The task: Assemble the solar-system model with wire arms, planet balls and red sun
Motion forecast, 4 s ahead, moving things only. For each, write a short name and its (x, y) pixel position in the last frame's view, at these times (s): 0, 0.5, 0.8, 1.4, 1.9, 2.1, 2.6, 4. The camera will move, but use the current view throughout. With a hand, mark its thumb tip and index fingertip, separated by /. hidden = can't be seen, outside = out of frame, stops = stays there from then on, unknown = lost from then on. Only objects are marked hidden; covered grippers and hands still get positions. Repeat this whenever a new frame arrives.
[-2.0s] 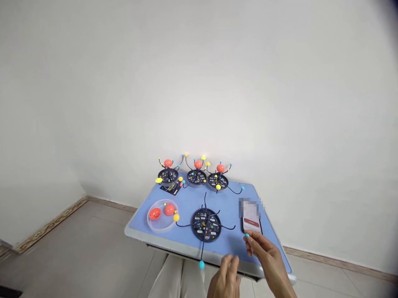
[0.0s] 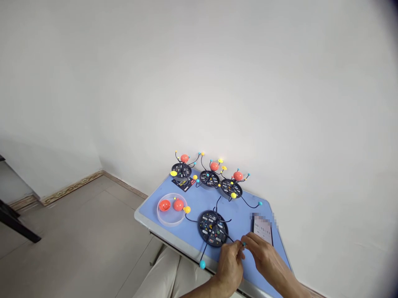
right hand: (250, 243)/(242, 252) (248, 241)/(241, 250) (247, 241)/(241, 250) (243, 239)/(240, 242) (246, 241)/(241, 241) (244, 240)/(239, 242) (247, 242)/(239, 249) (245, 242)/(241, 253)

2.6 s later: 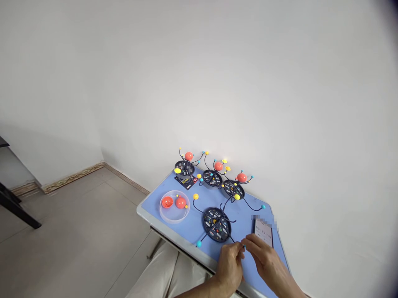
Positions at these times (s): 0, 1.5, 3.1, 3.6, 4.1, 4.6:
teal planet ball: (244, 248) (243, 246) (240, 246) (240, 246) (235, 254) (233, 265)
right hand: (249, 245)/(241, 251) (246, 245)/(242, 255) (246, 247)/(237, 238) (244, 237)/(236, 236) (235, 231)/(227, 230) (235, 237)/(228, 240)

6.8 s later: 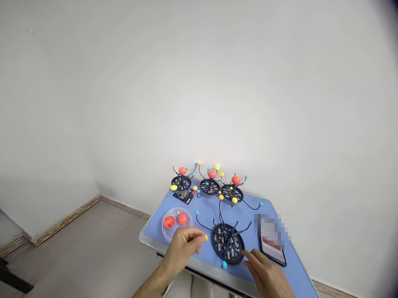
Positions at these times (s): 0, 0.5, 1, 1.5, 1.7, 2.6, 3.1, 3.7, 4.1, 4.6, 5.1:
small orange-yellow planet ball: (206, 238) (260, 283) (275, 270) (259, 223) (256, 222) (251, 221) (250, 224) (252, 222) (253, 221) (254, 219) (251, 222)
left hand: (207, 235)/(207, 242) (260, 277)/(259, 292) (262, 278)/(263, 272) (255, 245)/(248, 225) (253, 240)/(246, 223) (251, 228)/(254, 226) (253, 229)/(256, 233) (252, 230)/(256, 234) stops
right hand: (245, 259)/(236, 254) (264, 287)/(253, 279) (278, 270)/(268, 267) (258, 222)/(254, 222) (256, 220)/(252, 220) (250, 220)/(249, 222) (253, 220)/(248, 228) (259, 223)/(253, 234) (255, 224)/(251, 233) (253, 218)/(250, 221) (249, 221)/(249, 225)

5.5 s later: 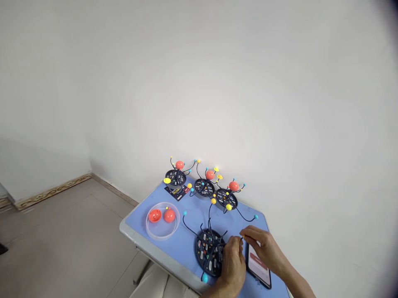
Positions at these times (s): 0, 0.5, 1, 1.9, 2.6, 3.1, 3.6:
left hand: (242, 245)/(245, 251) (242, 245)/(245, 251) (242, 243)/(245, 251) (244, 244)/(245, 249) (239, 257)/(233, 229) unknown
right hand: (244, 233)/(239, 240) (247, 234)/(246, 247) (255, 240)/(244, 249) (245, 237)/(241, 244) (257, 247)/(250, 234) (257, 252)/(251, 235) (238, 258)/(233, 240)

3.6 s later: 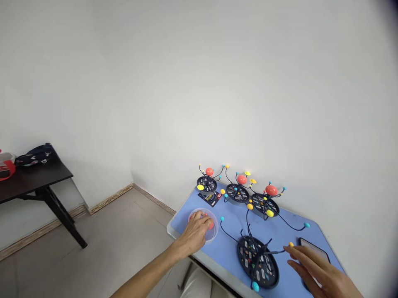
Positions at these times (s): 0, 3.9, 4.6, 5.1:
yellow ringed planet: hidden (208, 216) (242, 228) (246, 223)
left hand: (204, 225)/(214, 228) (208, 218)/(207, 219) (239, 233)/(247, 217) (237, 227)/(249, 212)

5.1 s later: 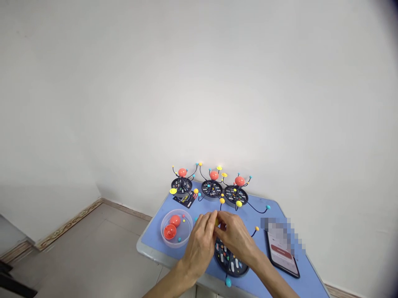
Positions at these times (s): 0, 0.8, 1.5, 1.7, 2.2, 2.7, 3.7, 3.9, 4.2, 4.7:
yellow ringed planet: (216, 222) (228, 217) (218, 222) (217, 222) stops
left hand: (210, 227)/(218, 210) (213, 243)/(213, 232) (214, 228)/(221, 227) (214, 228)/(222, 229) (212, 231)/(222, 235) (212, 231)/(222, 235) (214, 230)/(221, 236) (215, 230)/(222, 235) (214, 231)/(221, 235) (214, 231)/(221, 239)
right hand: (216, 226)/(217, 229) (226, 215)/(223, 215) (216, 221)/(214, 222) (215, 223)/(213, 224) (214, 224)/(213, 226) (213, 223)/(213, 226) (218, 224)/(210, 226) (218, 224)/(209, 230) (215, 224)/(214, 235) (217, 226)/(221, 233)

